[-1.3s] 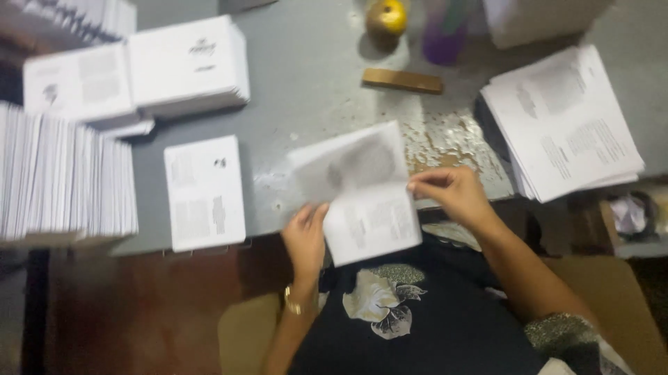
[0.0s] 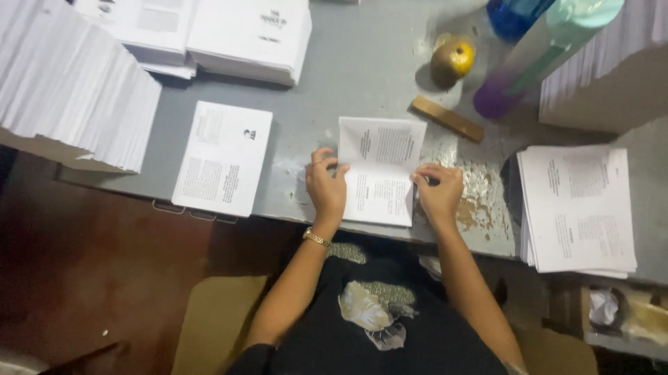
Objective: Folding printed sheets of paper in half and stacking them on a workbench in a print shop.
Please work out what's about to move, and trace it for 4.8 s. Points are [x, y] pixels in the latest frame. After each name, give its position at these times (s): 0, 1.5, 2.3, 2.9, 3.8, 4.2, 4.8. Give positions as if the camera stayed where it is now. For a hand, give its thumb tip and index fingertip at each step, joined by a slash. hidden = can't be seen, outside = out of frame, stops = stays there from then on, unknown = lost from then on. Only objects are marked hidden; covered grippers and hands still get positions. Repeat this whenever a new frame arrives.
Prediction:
wooden block: [447, 119] [447, 119] [433, 163] [439, 185] [445, 112] [448, 121] [448, 121]
folded printed sheet: [380, 171] [376, 166] [375, 171] [375, 169] [376, 171] [371, 166] [431, 190]
left hand: [348, 168]/[340, 162] [394, 183]/[406, 176] [391, 193]/[395, 161] [390, 191]/[394, 160] [392, 191]/[394, 162] [371, 170]/[379, 162] [221, 187]/[178, 182]
right hand: [414, 178]/[419, 174] [410, 169]/[417, 165] [426, 174]/[427, 154] [422, 186]/[412, 170] [430, 115]/[430, 91] [378, 209]/[377, 182] [421, 224]/[433, 204]

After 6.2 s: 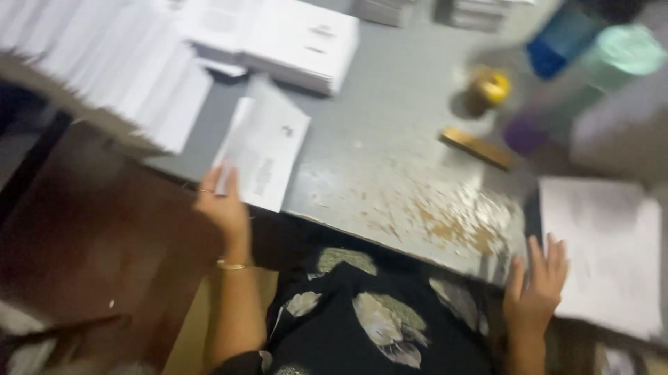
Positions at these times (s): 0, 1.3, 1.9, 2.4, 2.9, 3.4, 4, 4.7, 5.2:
folded printed sheet: [265, 146] [383, 202] [419, 198] [402, 205] [396, 207] [397, 216] [394, 223] [391, 228] [380, 233]
left hand: [232, 170]/[220, 168] [376, 194]/[360, 150] [431, 214]/[434, 189] [430, 226]/[433, 195] [356, 220]/[354, 213] [366, 213]/[365, 200] [376, 220]/[365, 213] [360, 229]/[351, 222] [340, 233]/[336, 226]
right hand: [520, 261]/[531, 241] [417, 240]/[408, 232] [408, 258]/[423, 239] [437, 249]/[436, 217] [427, 240]/[430, 219] [423, 248]/[417, 229] [414, 258]/[396, 238] [421, 246]/[425, 234] [438, 255]/[439, 253]

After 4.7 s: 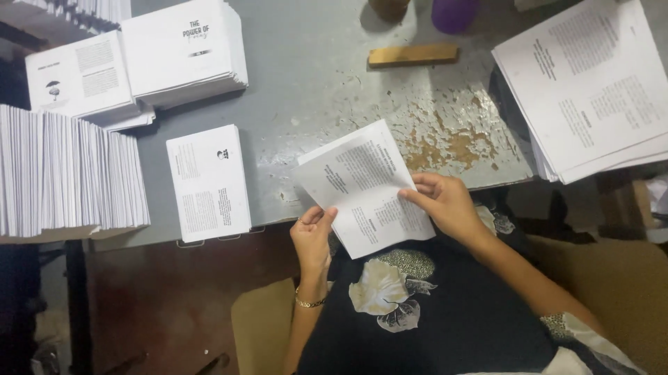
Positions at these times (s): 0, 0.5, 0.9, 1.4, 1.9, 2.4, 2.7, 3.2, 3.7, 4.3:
folded printed sheet: [365, 190] [358, 199] [360, 201] [362, 196] [367, 158] [368, 159] [366, 157] [368, 158] [364, 156] [354, 143]
left hand: [339, 206]/[329, 202] [329, 215]/[323, 210] [331, 217]/[326, 212] [333, 213]/[325, 208] [332, 167]/[325, 165] [339, 170]/[330, 166] [338, 170]/[326, 167] [338, 169]/[327, 165] [333, 165]/[320, 159] [327, 152]/[329, 134]
right hand: [395, 196]/[396, 181] [410, 200]/[411, 198] [411, 207]/[410, 201] [413, 203]/[411, 196] [407, 145]/[406, 139] [404, 143]/[403, 139] [402, 145]/[402, 138] [405, 142]/[405, 135] [403, 137]/[404, 131] [391, 130]/[395, 125]

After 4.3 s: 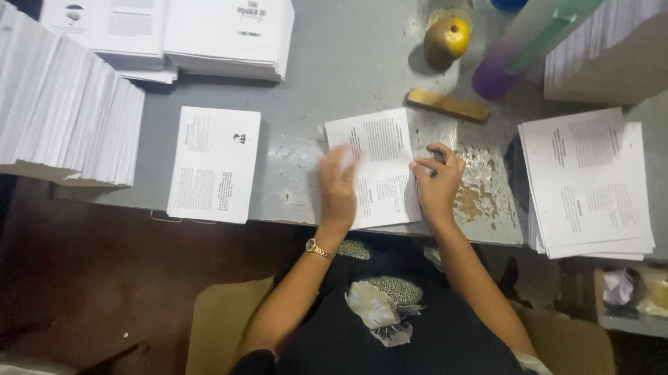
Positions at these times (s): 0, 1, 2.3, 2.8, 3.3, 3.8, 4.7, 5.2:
wooden block: [448, 106] [448, 106] [432, 124] [433, 162] [425, 116] [486, 182] [467, 183] [467, 183]
folded printed sheet: [376, 169] [373, 165] [365, 166] [362, 167] [357, 178] [357, 174] [520, 161] [582, 183]
left hand: [351, 169]/[358, 154] [385, 187]/[407, 173] [389, 189]/[383, 148] [390, 187]/[381, 144] [386, 187]/[377, 145] [386, 180]/[389, 148] [211, 195]/[166, 197] [198, 202]/[167, 201]
right hand: [411, 166]/[415, 163] [432, 136]/[434, 129] [418, 128]/[404, 114] [421, 172]/[407, 153] [418, 120]/[411, 100] [482, 184]/[459, 173] [527, 257]/[530, 255] [575, 227]/[543, 213]

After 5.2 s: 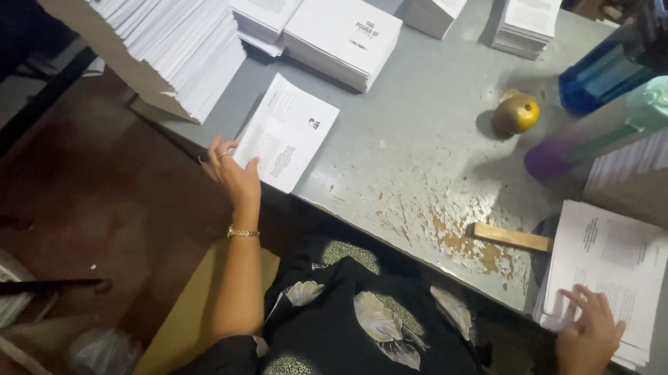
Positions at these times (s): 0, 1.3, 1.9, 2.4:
folded printed sheet: [286, 132] [389, 206] [470, 231] [577, 264]
left hand: [258, 161]/[237, 149] [400, 253]/[408, 239] [262, 150]/[238, 135] [268, 163]/[235, 146]
right hand: [584, 320]/[559, 295] [410, 254]/[405, 227] unknown

